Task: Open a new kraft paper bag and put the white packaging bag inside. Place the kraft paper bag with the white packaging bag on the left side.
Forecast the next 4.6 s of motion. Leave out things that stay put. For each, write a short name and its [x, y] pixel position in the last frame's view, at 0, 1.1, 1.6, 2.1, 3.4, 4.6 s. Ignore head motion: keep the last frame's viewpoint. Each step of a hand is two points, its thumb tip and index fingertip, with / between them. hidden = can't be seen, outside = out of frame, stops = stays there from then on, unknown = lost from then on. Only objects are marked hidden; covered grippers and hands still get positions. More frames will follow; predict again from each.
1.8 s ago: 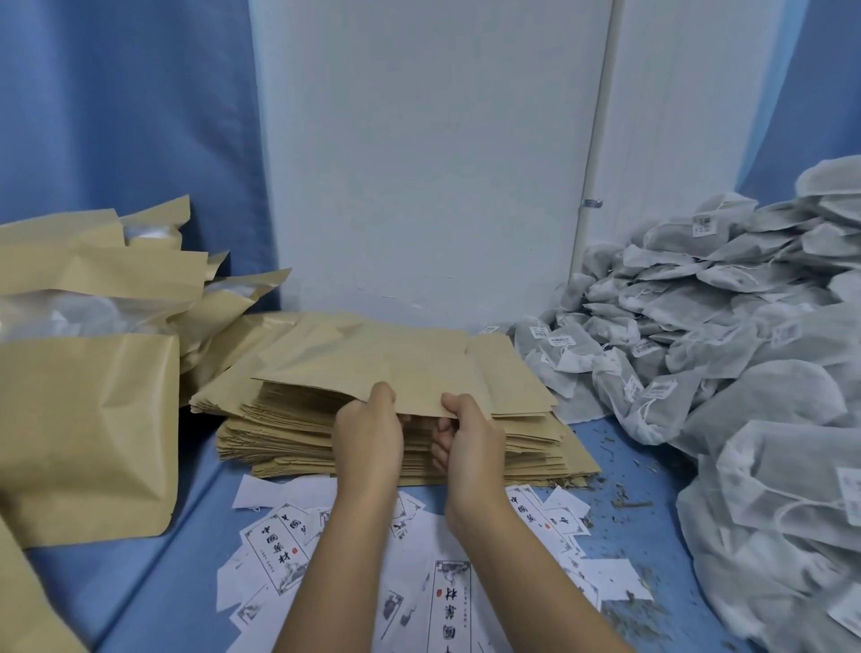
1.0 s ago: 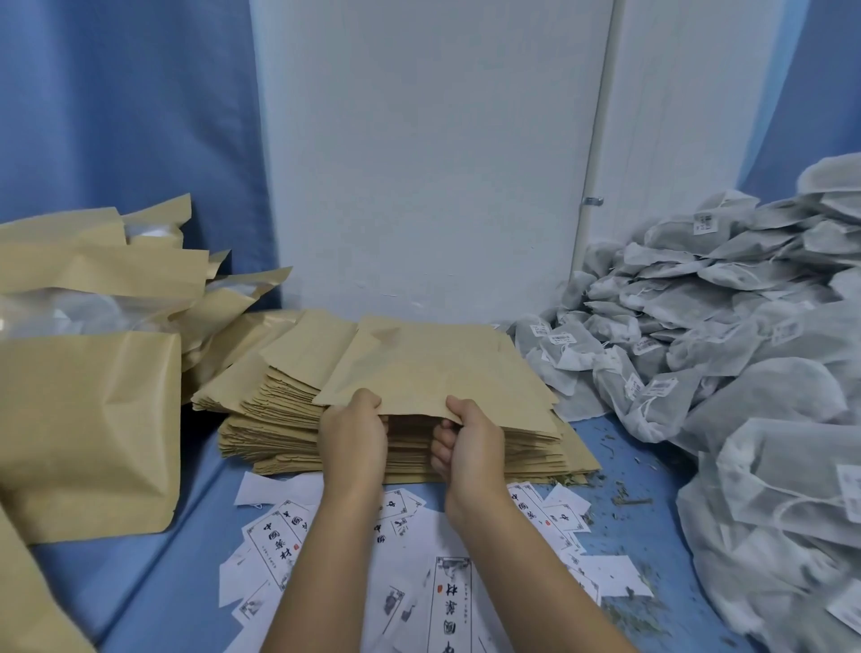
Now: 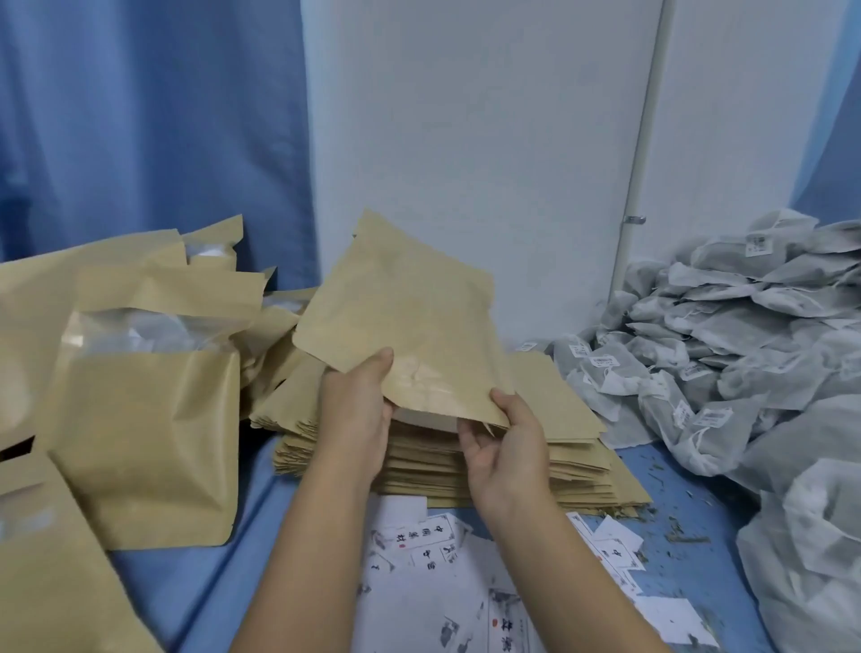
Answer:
filled kraft paper bag: [404, 320] [179, 293] stops
kraft paper bag with window: hidden [458, 391] [500, 397] [395, 314] [459, 386] [461, 377]
left hand: [389, 351]/[383, 330] [235, 307]/[236, 288] [330, 431]/[332, 424] [362, 362]/[366, 320] [471, 413]/[478, 403] [404, 429]/[408, 388]
right hand: [482, 391]/[492, 378] [346, 341]/[338, 329] [452, 425]/[442, 401] [480, 447]/[444, 388] [487, 445]/[496, 438] [534, 419]/[497, 351]

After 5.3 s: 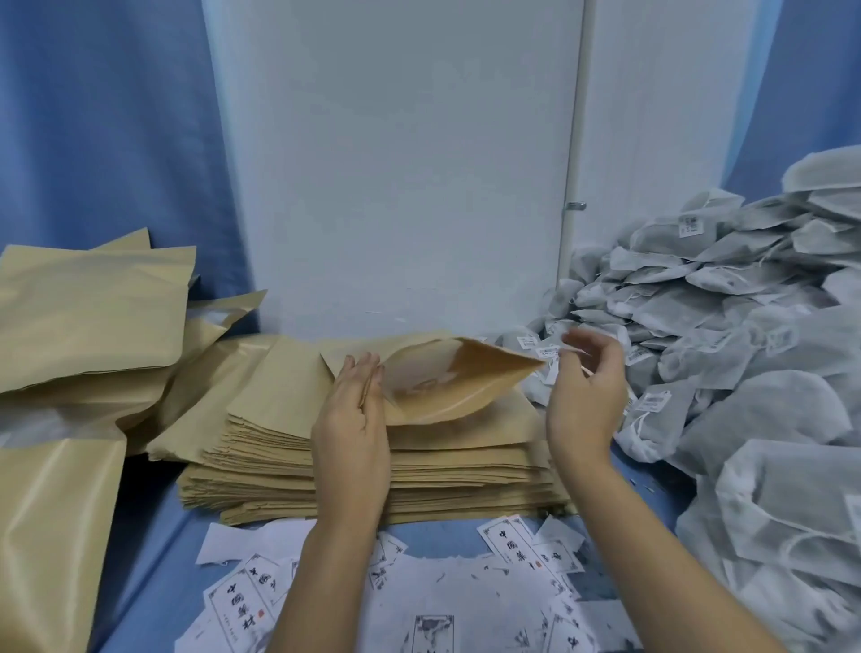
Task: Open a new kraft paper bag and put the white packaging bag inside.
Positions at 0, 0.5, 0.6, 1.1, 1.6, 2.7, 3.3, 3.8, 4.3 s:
kraft paper bag with window: [424, 377] [452, 342] [453, 343] [451, 344] [375, 267] [372, 346] [401, 356] [389, 360] [408, 357]
bunch of white mesh sachets: [549, 366] [549, 366] [549, 366] [554, 370] [515, 306] [471, 377] [452, 372] [438, 368] [448, 365]
left hand: [378, 375]/[379, 349] [402, 343]/[397, 324] [402, 344]/[397, 327] [398, 348]/[393, 331] [323, 285]/[316, 261] [365, 359]/[361, 332] [429, 383]/[416, 358] [388, 358]/[379, 345] [415, 365]/[412, 350]
right hand: [568, 357]/[568, 329] [542, 403]/[550, 360] [541, 404]/[549, 356] [555, 391]/[546, 361] [517, 318]/[519, 309] [484, 373]/[465, 375] [458, 365]/[456, 349] [477, 357]/[474, 354] [423, 377]/[410, 361]

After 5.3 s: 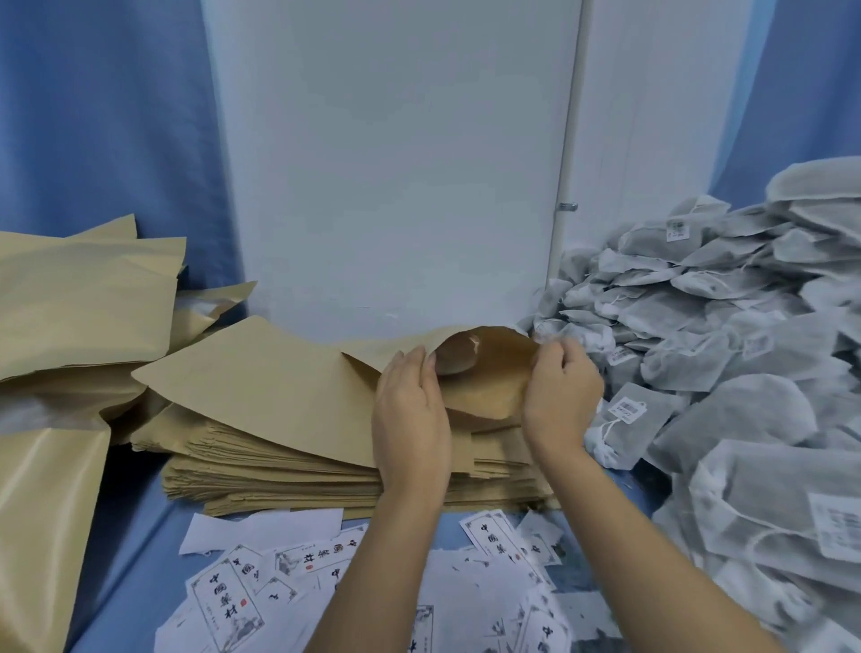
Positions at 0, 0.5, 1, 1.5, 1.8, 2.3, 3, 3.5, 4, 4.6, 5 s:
kraft paper bag with window: [451, 370] [493, 361] [497, 349] [488, 341] [484, 334] [408, 321] [421, 344] [425, 351] [418, 377] [415, 393] [401, 391]
bunch of white mesh sachets: [455, 354] [487, 348] [485, 343] [476, 336] [468, 330] [410, 319] hidden hidden hidden hidden hidden
pair of white mesh sachets: [627, 424] [626, 410] [587, 391] [565, 399] [560, 398] [514, 335] [436, 372] hidden hidden [400, 409] [375, 412]
left hand: [425, 357]/[424, 344] [453, 356]/[450, 340] [446, 344]/[450, 327] [437, 334]/[441, 319] [425, 330]/[430, 317] [382, 312]/[383, 301] [396, 332]/[413, 329] [407, 352]/[427, 355] [384, 401]/[394, 386] [376, 392]/[386, 377] [356, 385]/[367, 371]
right hand: [553, 351]/[539, 373] [594, 406]/[630, 400] [594, 400]/[608, 383] [572, 402]/[609, 398] [571, 409]/[586, 400] [547, 350]/[532, 313] [454, 376]/[448, 360] [455, 354]/[446, 363] [396, 431]/[387, 448] [386, 588]/[395, 547] [483, 366]/[464, 367]

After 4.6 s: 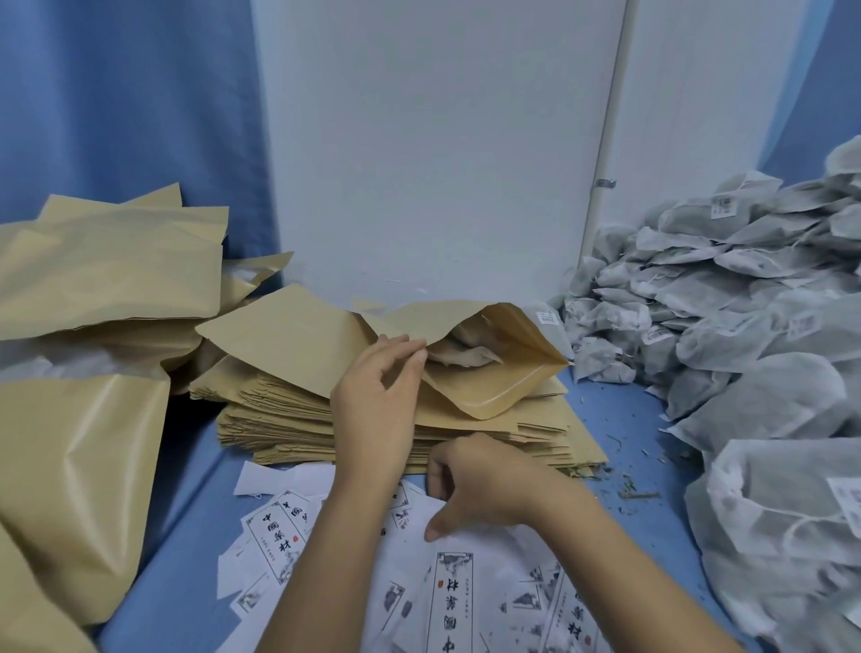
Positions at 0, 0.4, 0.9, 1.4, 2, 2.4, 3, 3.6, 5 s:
kraft paper bag with window: [460, 353] [447, 349] [447, 338] [451, 336] [464, 352] [470, 356] [463, 356] [457, 355] [401, 351]
pair of white mesh sachets: [464, 350] [447, 349] hidden hidden [488, 361] hidden hidden hidden hidden
white paper label: hidden [489, 330] [441, 362] hidden hidden hidden hidden hidden hidden
left hand: [422, 350]/[433, 336] [403, 342]/[415, 329] [408, 339]/[418, 327] [402, 337]/[408, 322] [432, 377]/[424, 374] [427, 387]/[425, 395] [423, 384]/[413, 390] [409, 383]/[391, 389] [416, 379]/[412, 395]
right hand: [426, 536]/[434, 500] [529, 329]/[511, 328] [456, 352]/[445, 355] [445, 343]/[459, 387] [423, 364]/[427, 392] [437, 379]/[433, 400] [452, 380]/[463, 398] [469, 377]/[478, 395] [438, 383]/[449, 402]

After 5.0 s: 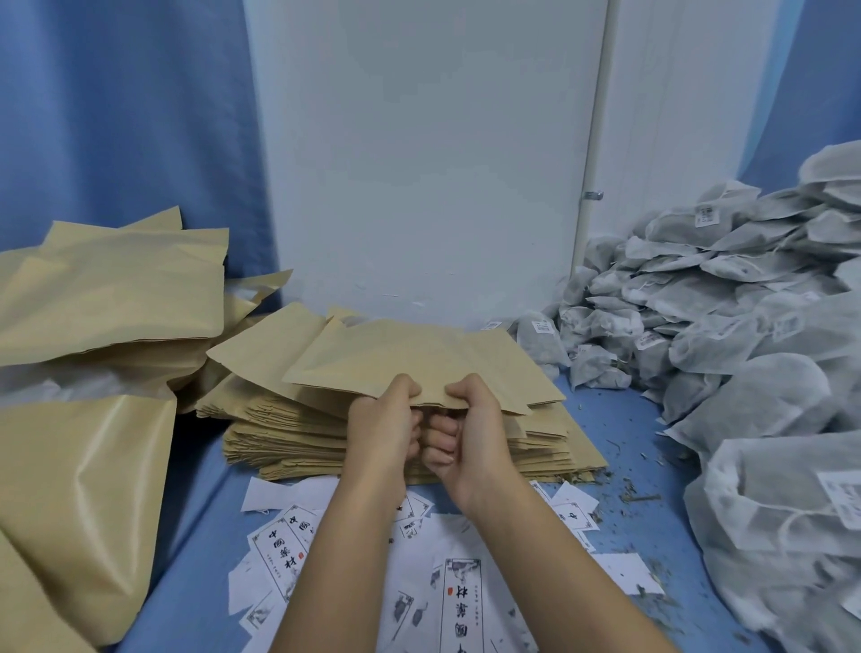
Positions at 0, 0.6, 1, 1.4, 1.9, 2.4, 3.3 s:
kraft paper bag with window: [404, 364] [362, 358] [348, 355] [341, 352] [389, 357] [417, 362] [378, 345]
left hand: [419, 390]/[416, 406] [426, 394]/[423, 412] [414, 393]/[409, 405] [410, 399]/[415, 414] [415, 386]/[420, 412] [381, 388]/[383, 403] [358, 370]/[353, 348]
right hand: [440, 394]/[452, 411] [438, 399]/[448, 414] [432, 402]/[446, 418] [417, 403]/[430, 414] [434, 374]/[427, 399] [463, 392]/[473, 405] [458, 387]/[455, 385]

